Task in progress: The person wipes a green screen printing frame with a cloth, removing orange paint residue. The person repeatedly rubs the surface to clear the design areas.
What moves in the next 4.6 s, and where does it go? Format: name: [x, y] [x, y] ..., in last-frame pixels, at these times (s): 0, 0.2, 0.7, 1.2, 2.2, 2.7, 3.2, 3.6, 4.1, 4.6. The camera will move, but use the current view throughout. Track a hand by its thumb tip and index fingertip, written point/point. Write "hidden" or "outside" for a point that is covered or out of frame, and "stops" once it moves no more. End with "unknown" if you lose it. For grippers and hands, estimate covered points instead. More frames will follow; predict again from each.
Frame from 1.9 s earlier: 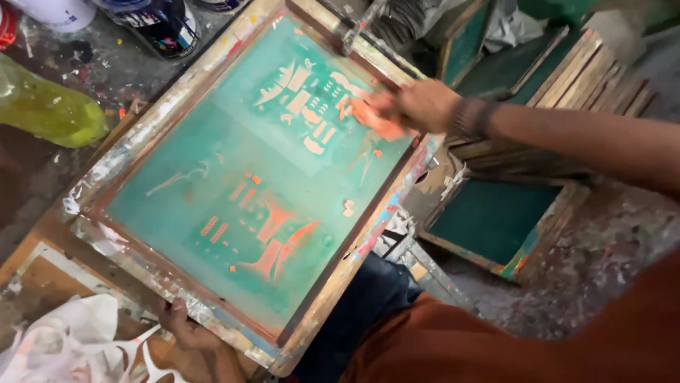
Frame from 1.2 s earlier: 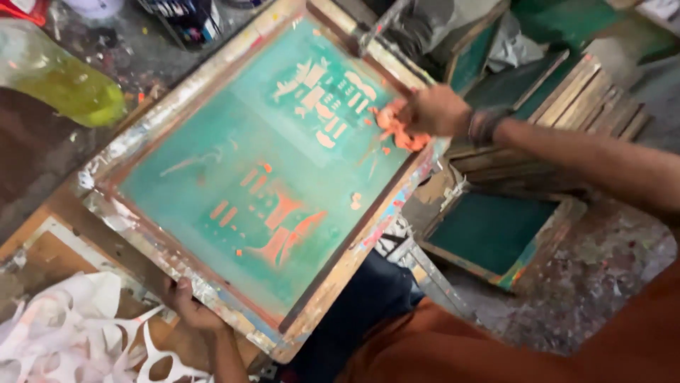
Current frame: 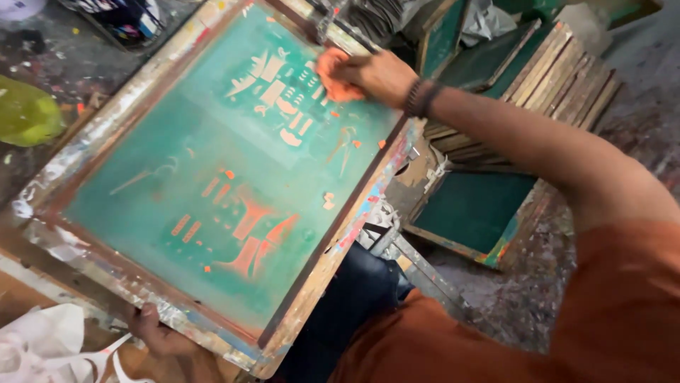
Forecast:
orange cloth rag: [337, 76] [335, 83] [365, 86] [377, 101] [351, 178] [304, 254] [364, 161] [375, 170] [358, 193] [340, 150]
left hand: [192, 314]/[150, 311] [193, 327]/[143, 315] [160, 302]/[152, 274] [159, 306]/[149, 277] [174, 303]/[158, 291] [191, 319]/[175, 298] [196, 328]/[178, 316] [174, 337]/[160, 317] [184, 319]/[178, 293] [175, 329]/[169, 311]
right hand: [360, 93]/[339, 79] [364, 96]/[340, 79] [382, 92]/[363, 80] [397, 117]/[395, 101] [373, 158]/[357, 162] [325, 244]/[315, 249] [401, 166]/[385, 170] [405, 156]/[389, 161] [389, 185]/[373, 190] [369, 152]/[345, 128]

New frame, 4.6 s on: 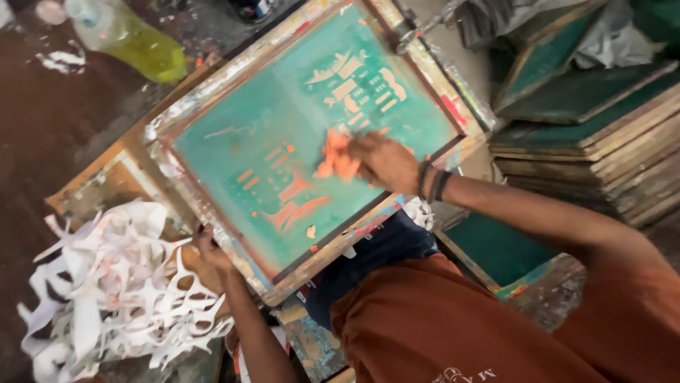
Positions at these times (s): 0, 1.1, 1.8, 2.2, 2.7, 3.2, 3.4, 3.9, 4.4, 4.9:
orange cloth rag: [339, 155] [335, 125] [325, 185] [342, 190] [239, 135] [275, 197] [217, 164] [212, 203] [172, 152] [267, 149]
left hand: [206, 233]/[207, 219] [198, 229]/[199, 217] [199, 235]/[196, 215] [201, 233]/[203, 234] [195, 235]/[199, 226] [191, 236]/[191, 223] [190, 239]/[194, 226] [189, 235]/[190, 217] [201, 233]/[202, 222] [219, 226]/[220, 216]
right hand: [363, 163]/[349, 139] [348, 144]/[339, 136] [340, 179]/[314, 176] [366, 190]/[340, 185] [243, 145]/[233, 135] [278, 210]/[256, 203] [223, 173]/[203, 168] [206, 210]/[189, 207] [167, 162]/[160, 158] [281, 151]/[264, 147]

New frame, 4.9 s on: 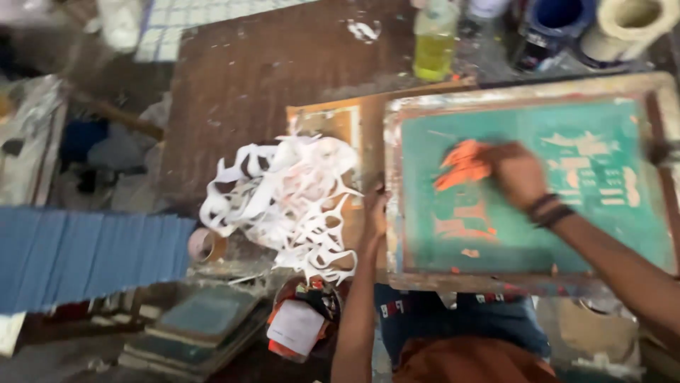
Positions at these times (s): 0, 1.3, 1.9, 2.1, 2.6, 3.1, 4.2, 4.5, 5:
orange cloth rag: [464, 164] [581, 155] [492, 134] [510, 162] stops
left hand: [385, 194]/[389, 189] [378, 189]/[387, 178] [375, 184]/[382, 171] [366, 184]/[370, 176] [372, 181]/[378, 171] [373, 183]/[379, 171] [374, 184]/[380, 174] [376, 184]/[381, 170] [375, 184]/[376, 184]
right hand: [492, 167]/[480, 156] [611, 170]/[617, 165] [520, 161]/[510, 144] [589, 210]/[579, 181] [659, 219]/[656, 193] [648, 205]/[647, 169] [645, 185]/[639, 152] [641, 187]/[636, 153] [637, 169]/[623, 147]

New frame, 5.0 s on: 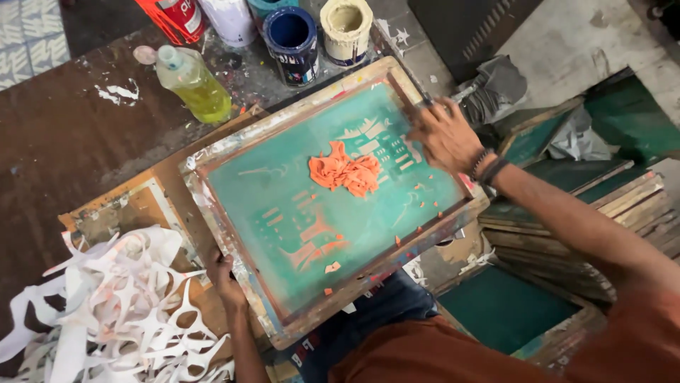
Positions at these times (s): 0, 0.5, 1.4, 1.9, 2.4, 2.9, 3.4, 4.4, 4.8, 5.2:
right hand: [426, 148]/[410, 134] [406, 109]/[391, 103] [407, 111]/[394, 101] [408, 118]/[399, 109] [410, 123]/[408, 118] [407, 118]/[406, 110] [406, 120]/[402, 109] [407, 117]/[401, 108] [407, 116]/[403, 109] [422, 151]/[416, 139]

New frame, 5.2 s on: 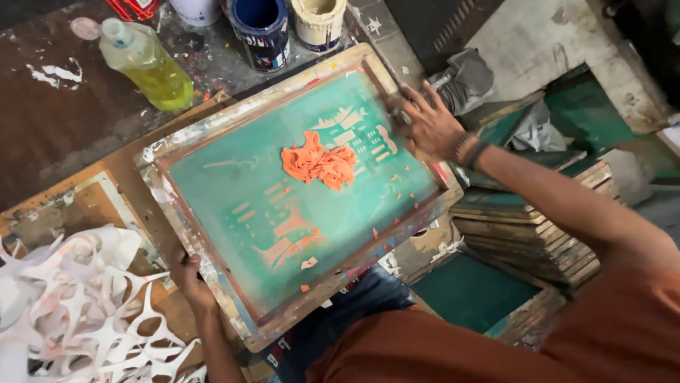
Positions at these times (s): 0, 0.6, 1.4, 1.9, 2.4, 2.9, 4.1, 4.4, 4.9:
left hand: [196, 259]/[197, 249] [190, 259]/[192, 255] [191, 256]/[189, 262] [190, 257]/[192, 246] [184, 254]/[186, 247] [183, 257]/[184, 242] [176, 258]/[178, 257] [171, 262]/[170, 247] [168, 277]/[169, 254]
right hand: [407, 142]/[400, 129] [417, 156]/[400, 138] [411, 137]/[397, 121] [425, 154]/[413, 142] [422, 154]/[410, 142] [426, 165]/[411, 151] [454, 204]/[437, 189] [456, 203]/[437, 187] [457, 195]/[433, 182]

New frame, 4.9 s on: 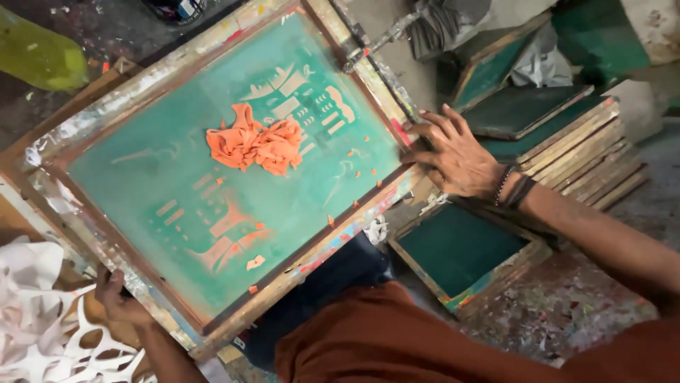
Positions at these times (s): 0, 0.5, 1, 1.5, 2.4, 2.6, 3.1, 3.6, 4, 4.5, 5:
orange cloth rag: [255, 143] [255, 143] [255, 143] [258, 148] [353, 109] [356, 104] [368, 126] [329, 206] [396, 150] [341, 60] [338, 77]
left hand: [117, 276]/[115, 250] [130, 271]/[123, 270] [133, 257]/[133, 242] [132, 258]/[132, 244] [136, 273]/[123, 266] [133, 269]/[128, 258] [128, 259]/[126, 250] [129, 258]/[133, 242] [130, 261]/[132, 250] [132, 257]/[128, 231] [135, 254]/[130, 228]
right hand: [432, 172]/[404, 158] [422, 165]/[395, 146] [415, 168]/[395, 150] [281, 163]/[245, 140] [365, 119]/[350, 88] [369, 116]/[358, 86] [383, 131]/[367, 109] [347, 220]/[325, 214] [407, 162]/[390, 148] [325, 71]/[324, 31] [345, 99]/[346, 58]

